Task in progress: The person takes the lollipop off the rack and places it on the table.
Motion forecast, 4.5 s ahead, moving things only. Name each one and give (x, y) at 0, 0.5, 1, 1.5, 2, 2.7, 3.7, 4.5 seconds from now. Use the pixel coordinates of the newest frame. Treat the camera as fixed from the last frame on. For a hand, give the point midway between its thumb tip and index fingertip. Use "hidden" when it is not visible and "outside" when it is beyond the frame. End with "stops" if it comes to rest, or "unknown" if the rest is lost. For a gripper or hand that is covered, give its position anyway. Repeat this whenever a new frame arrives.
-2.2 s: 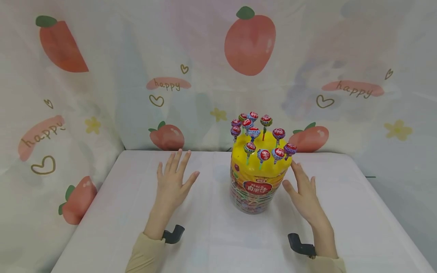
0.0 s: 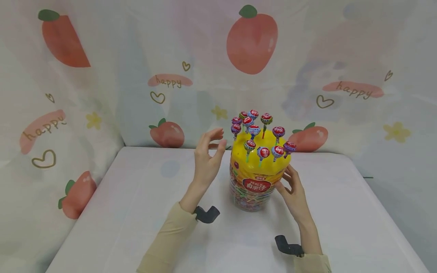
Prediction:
purple lollipop with yellow stick: (236, 129) (236, 129) (236, 129) (236, 126) (233, 125) (223, 139) (218, 160) (214, 169)
left hand: (232, 136) (240, 132) (242, 129) (243, 127) (239, 127) (230, 139) (225, 160) (222, 168)

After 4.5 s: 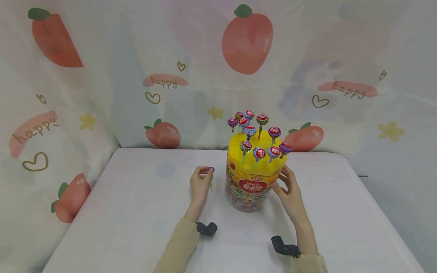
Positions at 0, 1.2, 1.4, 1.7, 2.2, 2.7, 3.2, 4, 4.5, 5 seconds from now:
left hand: (219, 168) (219, 173) (219, 173) (218, 173) (215, 169) (218, 162) (223, 155) (240, 146) (251, 147) (252, 147)

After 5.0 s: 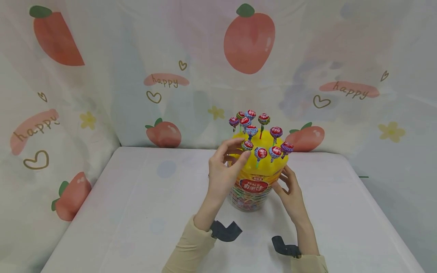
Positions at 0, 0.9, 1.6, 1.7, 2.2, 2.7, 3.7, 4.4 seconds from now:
green lollipop with green stick: (247, 146) (247, 145) (245, 139) (243, 141) (226, 151) (221, 156) (207, 167) (204, 172)
left hand: (254, 147) (254, 147) (251, 140) (250, 141) (234, 150) (228, 156) (215, 166) (212, 171)

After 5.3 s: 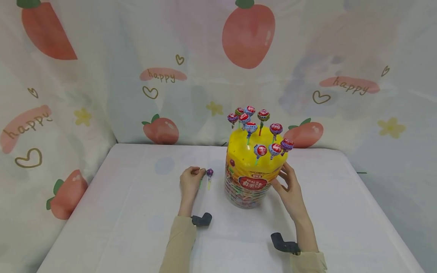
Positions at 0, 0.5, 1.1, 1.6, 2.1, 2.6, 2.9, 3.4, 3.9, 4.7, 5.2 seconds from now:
blue lollipop with red label: (260, 150) (260, 150) (260, 150) (260, 150) (260, 150) (260, 150) (260, 150) (261, 150) (260, 149) (234, 159) (217, 155)
left hand: (211, 169) (208, 168) (215, 156) (226, 155) (238, 159) (256, 160) (266, 154) (268, 151) (268, 151) (242, 158) (225, 154)

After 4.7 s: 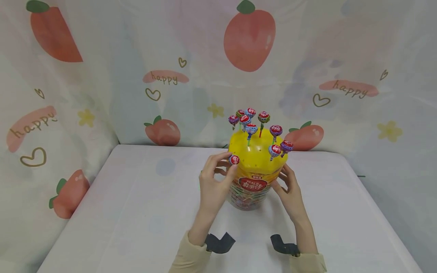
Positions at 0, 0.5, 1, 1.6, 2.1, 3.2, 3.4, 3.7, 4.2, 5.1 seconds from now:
blue lollipop with red label: (234, 160) (218, 156) (205, 159) (197, 166) (196, 170) stops
left hand: (243, 159) (226, 155) (214, 158) (206, 165) (205, 168) (203, 169) (200, 167) (204, 162) (215, 155) (263, 159)

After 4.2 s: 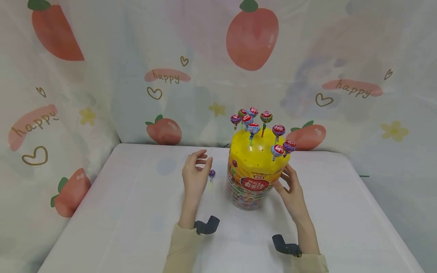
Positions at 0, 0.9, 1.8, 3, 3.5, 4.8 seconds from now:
blue lollipop with red label: (278, 151) (278, 151) (278, 151) (240, 162) (213, 156) (190, 171)
left hand: (217, 154) (265, 160) (286, 152) (250, 163) (222, 156) (199, 168)

